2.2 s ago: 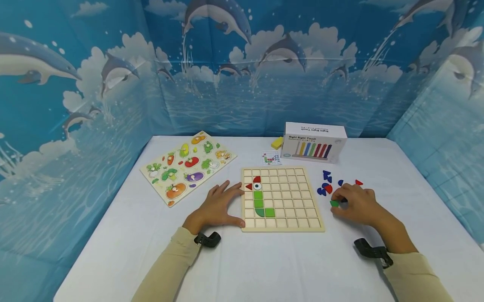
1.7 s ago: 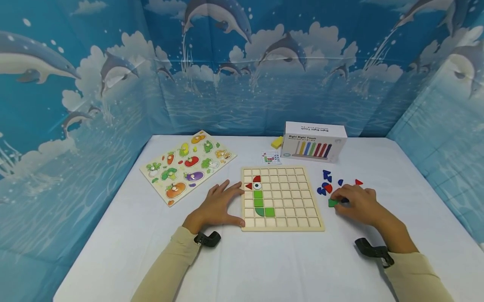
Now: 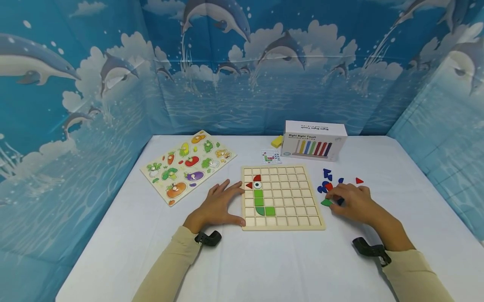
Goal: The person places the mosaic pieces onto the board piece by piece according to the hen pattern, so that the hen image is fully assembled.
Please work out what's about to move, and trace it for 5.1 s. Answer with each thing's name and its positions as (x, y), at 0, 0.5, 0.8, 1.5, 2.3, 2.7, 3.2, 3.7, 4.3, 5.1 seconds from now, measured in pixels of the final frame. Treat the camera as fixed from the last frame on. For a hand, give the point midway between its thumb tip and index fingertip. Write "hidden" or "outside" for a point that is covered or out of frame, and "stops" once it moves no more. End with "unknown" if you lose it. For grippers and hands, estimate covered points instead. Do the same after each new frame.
green quarter-circle mosaic piece: (326, 202) (326, 203) (326, 203) (326, 200) (294, 203) (283, 209) (281, 211) stops
right hand: (336, 204) (335, 206) (335, 205) (335, 202) (303, 205) (290, 210) (287, 211) (287, 209) (288, 210) (307, 194)

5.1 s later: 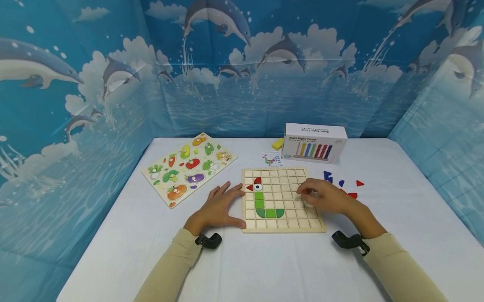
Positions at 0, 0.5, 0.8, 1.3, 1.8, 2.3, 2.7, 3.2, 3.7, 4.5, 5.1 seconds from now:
right hand: (307, 196) (359, 181) (364, 185) stops

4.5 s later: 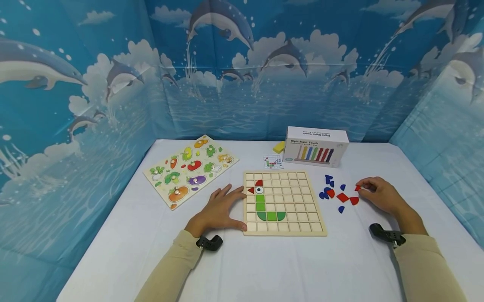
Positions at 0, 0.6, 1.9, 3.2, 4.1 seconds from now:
red triangle mosaic piece: (358, 188) (359, 191) (310, 206) (273, 228) (272, 227)
right hand: (366, 190) (366, 191) (318, 209) (281, 231) (280, 228)

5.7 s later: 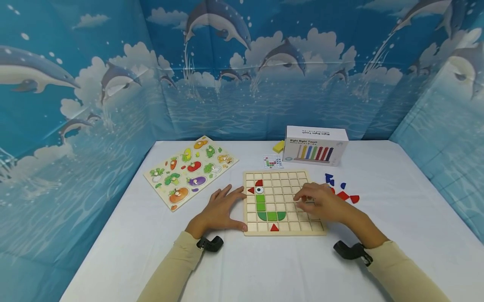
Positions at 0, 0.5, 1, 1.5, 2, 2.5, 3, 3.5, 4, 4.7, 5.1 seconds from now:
right hand: (303, 205) (358, 200) (364, 203) (363, 201) (363, 201) (363, 201) (363, 203) (363, 201) (363, 202) (364, 201) (360, 200)

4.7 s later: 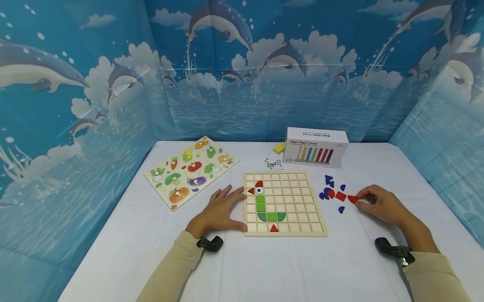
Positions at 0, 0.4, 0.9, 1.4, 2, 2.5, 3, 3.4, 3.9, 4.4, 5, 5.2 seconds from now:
red quarter-circle mosaic piece: (352, 199) (349, 198) (321, 196) (284, 202) (272, 206) stops
right hand: (363, 202) (359, 201) (332, 199) (296, 204) (283, 207) (282, 208) (281, 208) (281, 207) (283, 207) (294, 203) (344, 198) (352, 198)

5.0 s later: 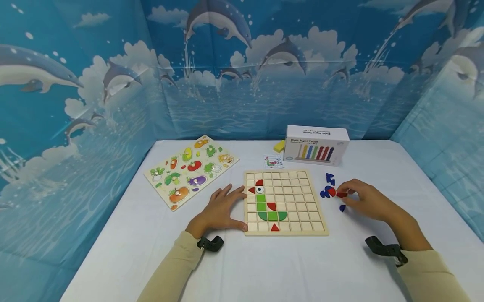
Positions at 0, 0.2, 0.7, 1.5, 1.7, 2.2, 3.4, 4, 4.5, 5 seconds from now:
red square mosaic piece: (342, 195) (342, 195) (342, 195) (342, 196) (342, 196) (343, 197) (344, 195) (332, 191) (308, 196) (289, 200)
right hand: (345, 197) (354, 196) (351, 195) (352, 198) (353, 198) (354, 200) (355, 198) (344, 192) (320, 197) (300, 201)

